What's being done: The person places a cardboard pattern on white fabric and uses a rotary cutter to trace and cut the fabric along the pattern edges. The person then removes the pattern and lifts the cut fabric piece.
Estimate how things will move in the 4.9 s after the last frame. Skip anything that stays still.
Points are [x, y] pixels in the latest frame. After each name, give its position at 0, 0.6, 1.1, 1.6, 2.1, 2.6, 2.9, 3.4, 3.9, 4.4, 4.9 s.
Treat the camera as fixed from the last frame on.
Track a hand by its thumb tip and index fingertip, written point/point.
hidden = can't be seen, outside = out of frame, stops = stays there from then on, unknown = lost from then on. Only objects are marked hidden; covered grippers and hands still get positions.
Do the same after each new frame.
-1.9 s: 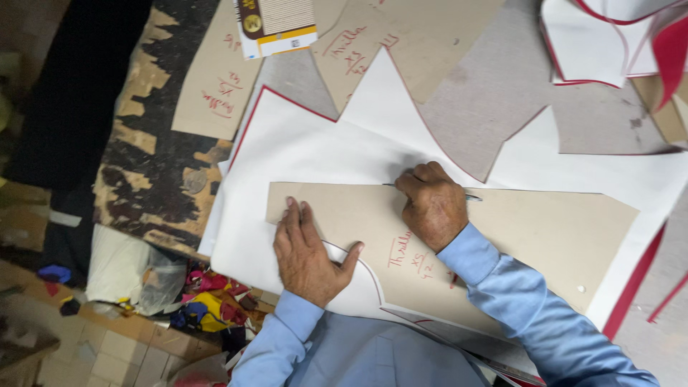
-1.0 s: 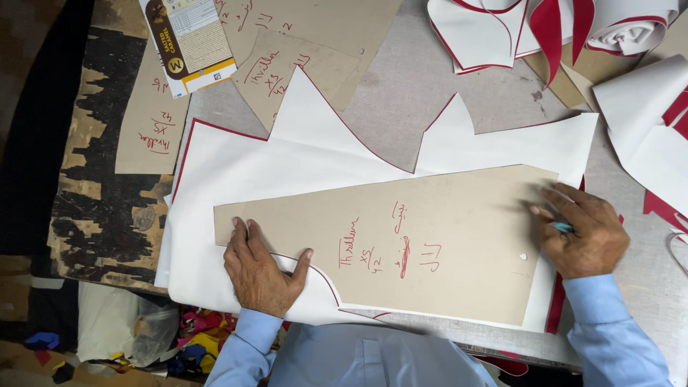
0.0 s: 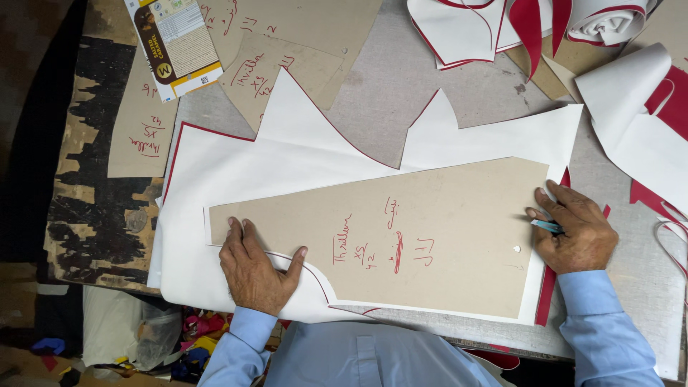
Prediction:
left hand: [303, 252]/[244, 225] [305, 252]/[246, 225] [305, 250]/[246, 222] [302, 254]/[242, 225] [300, 250]/[244, 221] [321, 258]/[271, 219] [320, 258]/[270, 219] [319, 258]/[268, 218] [317, 261]/[267, 221] [316, 262]/[266, 223] [317, 263]/[289, 224]
right hand: [537, 213]/[541, 200] [542, 209]/[545, 194] [545, 207]/[547, 196] [543, 211]/[543, 200] [538, 211]/[542, 205] [549, 206]/[554, 196] [550, 208]/[553, 200] [551, 208]/[553, 198] [548, 212]/[553, 200] [550, 213]/[553, 201] [546, 217]/[548, 209]

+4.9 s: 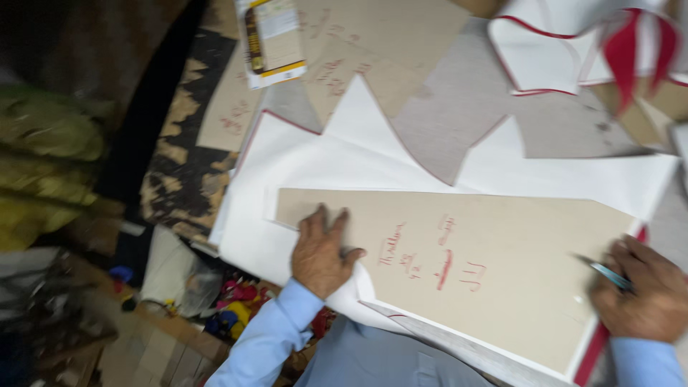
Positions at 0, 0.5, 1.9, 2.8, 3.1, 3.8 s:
teal-handled cutter: [609, 275] [608, 282] [406, 169] [459, 199] [460, 199] [491, 206]
left hand: [362, 255]/[344, 211] [399, 286]/[388, 218] [390, 288]/[419, 210] stops
right hand: [614, 261]/[617, 253] [613, 269]/[617, 261] [402, 183]/[413, 163] [432, 209]/[415, 195] [429, 205]/[421, 198] [474, 211]/[460, 203]

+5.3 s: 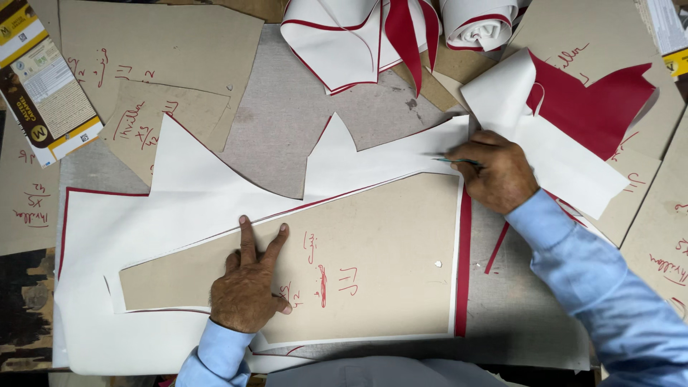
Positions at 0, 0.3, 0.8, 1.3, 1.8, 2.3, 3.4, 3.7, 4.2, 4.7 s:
long tapered cardboard pattern: [314, 269] [314, 269] [314, 269] [314, 269] [314, 269] [314, 269] [314, 269] [314, 269] [305, 260] [557, 205]
teal-handled cutter: [460, 161] [473, 212] [482, 162] [466, 174] [522, 183] [476, 194] [492, 228] [479, 236] [466, 253] outside
red fabric edge strip: [464, 258] [464, 258] [464, 258] [464, 258] [464, 258] hidden [506, 222] [509, 224] [507, 210] hidden
left hand: [288, 318]/[286, 227] [290, 316]/[288, 225] [289, 315]/[287, 223] [291, 313]/[288, 222] [293, 311]/[288, 220] [290, 310]/[287, 215] [286, 315]/[266, 225] [284, 312]/[257, 222] [282, 302]/[245, 212] [246, 272]/[223, 217]
right hand: [455, 171]/[449, 159] [453, 201]/[455, 184] [480, 177]/[473, 157] [444, 174]/[437, 165] [504, 182]/[493, 171] [486, 189]/[495, 180] [447, 231]/[475, 221] [445, 240]/[465, 227] [427, 258]/[452, 243] outside

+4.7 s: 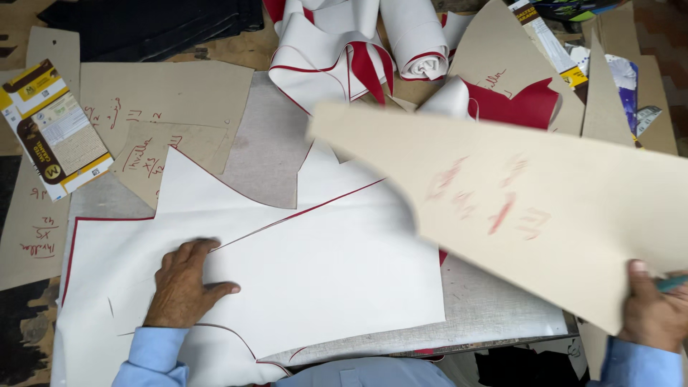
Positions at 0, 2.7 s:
large white fabric piece with red backing: [317, 274] [288, 284]
left hand: [239, 293]/[214, 244] [117, 327]/[111, 319]
right hand: [631, 265]/[638, 273] [372, 235]/[371, 225]

